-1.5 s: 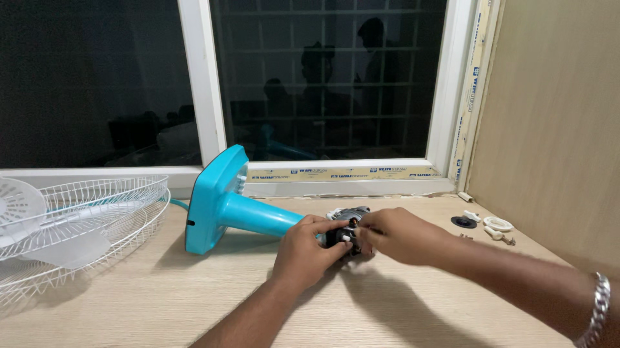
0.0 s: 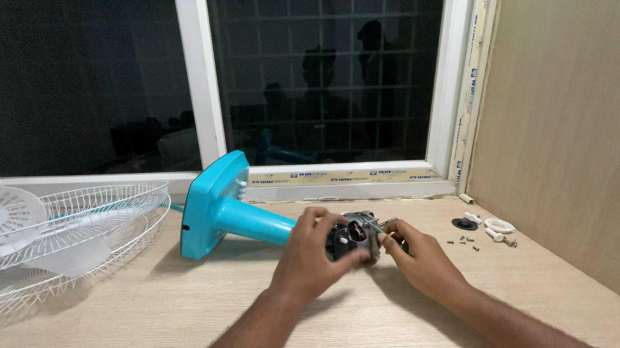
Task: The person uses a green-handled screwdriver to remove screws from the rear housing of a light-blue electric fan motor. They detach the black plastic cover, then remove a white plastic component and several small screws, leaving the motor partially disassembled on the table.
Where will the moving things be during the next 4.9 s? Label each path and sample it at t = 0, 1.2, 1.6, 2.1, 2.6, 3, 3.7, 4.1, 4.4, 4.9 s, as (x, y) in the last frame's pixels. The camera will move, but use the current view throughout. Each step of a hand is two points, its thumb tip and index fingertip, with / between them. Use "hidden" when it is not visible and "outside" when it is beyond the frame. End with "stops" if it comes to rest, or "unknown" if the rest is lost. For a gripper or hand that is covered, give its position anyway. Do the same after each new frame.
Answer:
green-handled screwdriver: (386, 234) (386, 244) (385, 244) (383, 239) (384, 242) (382, 242) (366, 233) (364, 234) stops
left hand: (366, 258)/(345, 224) (347, 279)/(344, 226) (343, 273)/(343, 228) (341, 272)/(341, 228) (338, 270)/(342, 229) (339, 270)/(343, 229) (336, 272)/(343, 230) stops
right hand: (381, 237)/(384, 236) (373, 246)/(376, 243) (371, 249)/(370, 235) (371, 247)/(369, 232) (372, 247)/(370, 235) (375, 250)/(372, 234) (373, 234)/(375, 244) (373, 243)/(374, 236) (368, 234)/(363, 250) (371, 246)/(371, 247)

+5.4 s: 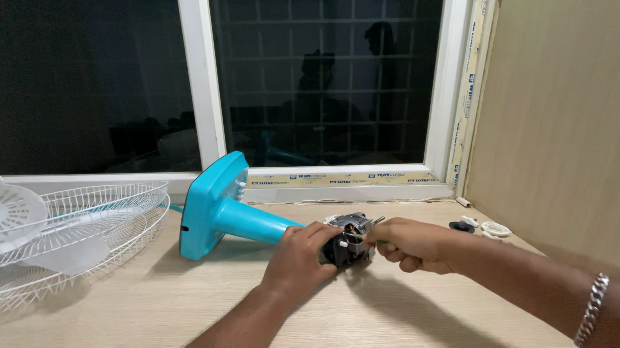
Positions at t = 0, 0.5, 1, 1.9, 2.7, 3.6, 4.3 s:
green-handled screwdriver: (372, 240) (357, 237) (365, 240) (485, 221) (483, 222) (464, 232) (462, 227)
left hand: (333, 272)/(338, 232) (331, 273)/(337, 231) (331, 267)/(338, 228) (306, 255)/(329, 211) (305, 249)/(315, 216) (302, 247)/(310, 217) (312, 226)/(301, 219)
right hand: (369, 236)/(372, 251) (362, 243)/(372, 251) (362, 233)/(359, 243) (480, 232)/(486, 235) (472, 233)/(479, 235) (454, 250)/(463, 248) (456, 236)/(460, 236)

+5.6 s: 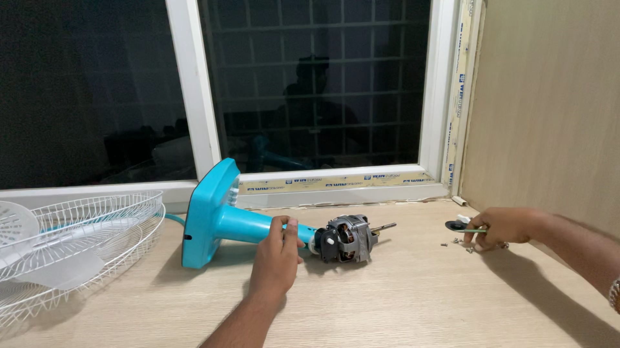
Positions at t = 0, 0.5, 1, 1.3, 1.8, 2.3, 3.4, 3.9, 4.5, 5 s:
green-handled screwdriver: (474, 230) (474, 223) (464, 230) (465, 228) (430, 184) (371, 223) (354, 255) (353, 257) stops
left hand: (293, 222)/(295, 228) (294, 222)/(295, 228) (297, 223)/(296, 227) (297, 224)/(296, 227) (320, 238)/(311, 225) (325, 253)/(322, 224) (324, 266)/(330, 229) (326, 268)/(332, 230) (329, 270)/(332, 230) (330, 273)/(331, 231)
right hand: (480, 252)/(468, 245) (471, 236)/(473, 234) (460, 242)/(466, 244) (469, 237)/(475, 242) (419, 199)/(417, 196) (351, 237)/(357, 236) (342, 266)/(340, 266) (344, 266)/(342, 259) (336, 264)/(343, 258) (337, 263)/(343, 267)

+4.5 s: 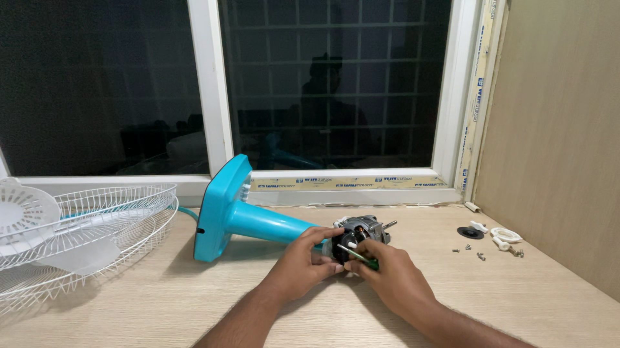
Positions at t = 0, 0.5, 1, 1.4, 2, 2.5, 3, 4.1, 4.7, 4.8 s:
green-handled screwdriver: (361, 257) (360, 259) (372, 221) (376, 244) (387, 258) (388, 263) (385, 261) (378, 265) stops
left hand: (341, 270)/(344, 230) (341, 273)/(344, 231) (347, 257)/(340, 229) (353, 261)/(344, 226) (347, 266)/(345, 229) (349, 266)/(344, 230) (348, 266)/(346, 229) (347, 270)/(348, 231) stops
right hand: (348, 265)/(355, 258) (348, 263)/(354, 268) (375, 238)/(368, 227) (369, 251)/(370, 242) (374, 263)/(386, 256) (371, 267)/(381, 264) (370, 265)/(378, 261) (376, 274)/(380, 254) (381, 273)/(385, 261) (380, 274)/(386, 262)

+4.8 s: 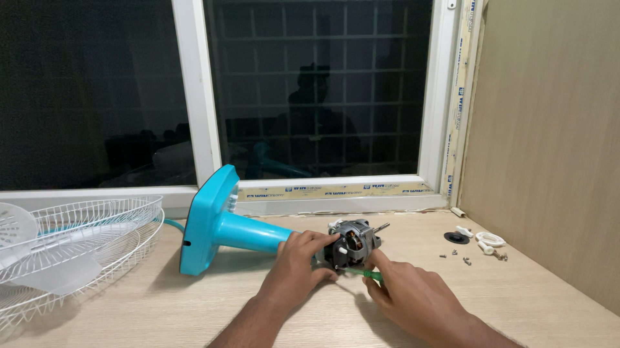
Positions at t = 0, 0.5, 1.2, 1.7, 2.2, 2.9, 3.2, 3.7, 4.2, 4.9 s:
green-handled screwdriver: (366, 274) (380, 269) (371, 274) (371, 275) (372, 277) (360, 274) (360, 275) (357, 275) (369, 282) (362, 279)
right hand: (368, 283)/(374, 271) (366, 270)/(375, 266) (365, 279)/(378, 283) (363, 278)/(377, 284) (366, 281)/(374, 287) (363, 275)/(369, 279) (365, 277)/(372, 289) (362, 281)/(359, 276) (362, 283)/(362, 286) (362, 285)/(362, 289)

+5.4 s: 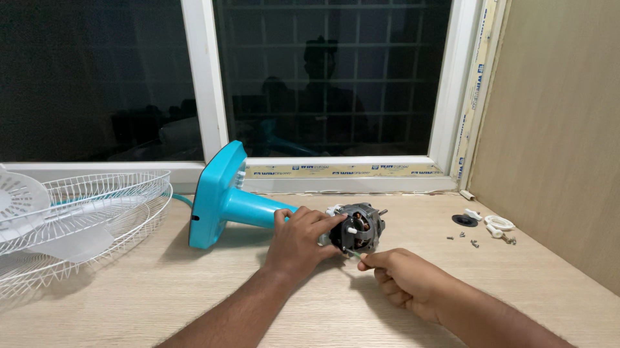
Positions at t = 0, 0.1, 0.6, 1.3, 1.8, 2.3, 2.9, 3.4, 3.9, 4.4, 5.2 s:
green-handled screwdriver: (360, 256) (360, 257) (371, 256) (399, 211) (408, 209) (434, 209) (490, 219) (498, 224) (482, 223) (470, 227) (469, 222)
fan motor with black gearbox: (356, 228) (357, 229) (356, 225) (365, 225) (372, 222) (376, 220) (383, 225) (380, 225) (373, 224) (371, 227) (362, 222)
light-blue fan base and stand: (231, 203) (231, 203) (231, 203) (224, 204) (218, 204) (220, 202) (218, 207) stops
left hand: (342, 253)/(343, 217) (341, 254)/(341, 218) (343, 252)/(342, 213) (366, 259)/(358, 215) (341, 238)/(328, 210) (351, 234)/(333, 210) (386, 248)/(387, 210) (383, 248)/(380, 210) (374, 242)/(372, 209) (375, 251)/(370, 213) (359, 226)/(348, 199)
right hand: (368, 258)/(361, 270) (369, 258)/(362, 267) (377, 254)/(373, 265) (369, 245)/(392, 234) (395, 230)/(403, 219) (421, 220)/(422, 222) (476, 222)/(474, 222) (483, 235)/(485, 234) (472, 234)/(468, 230) (468, 239)/(463, 238) (470, 238)/(465, 237)

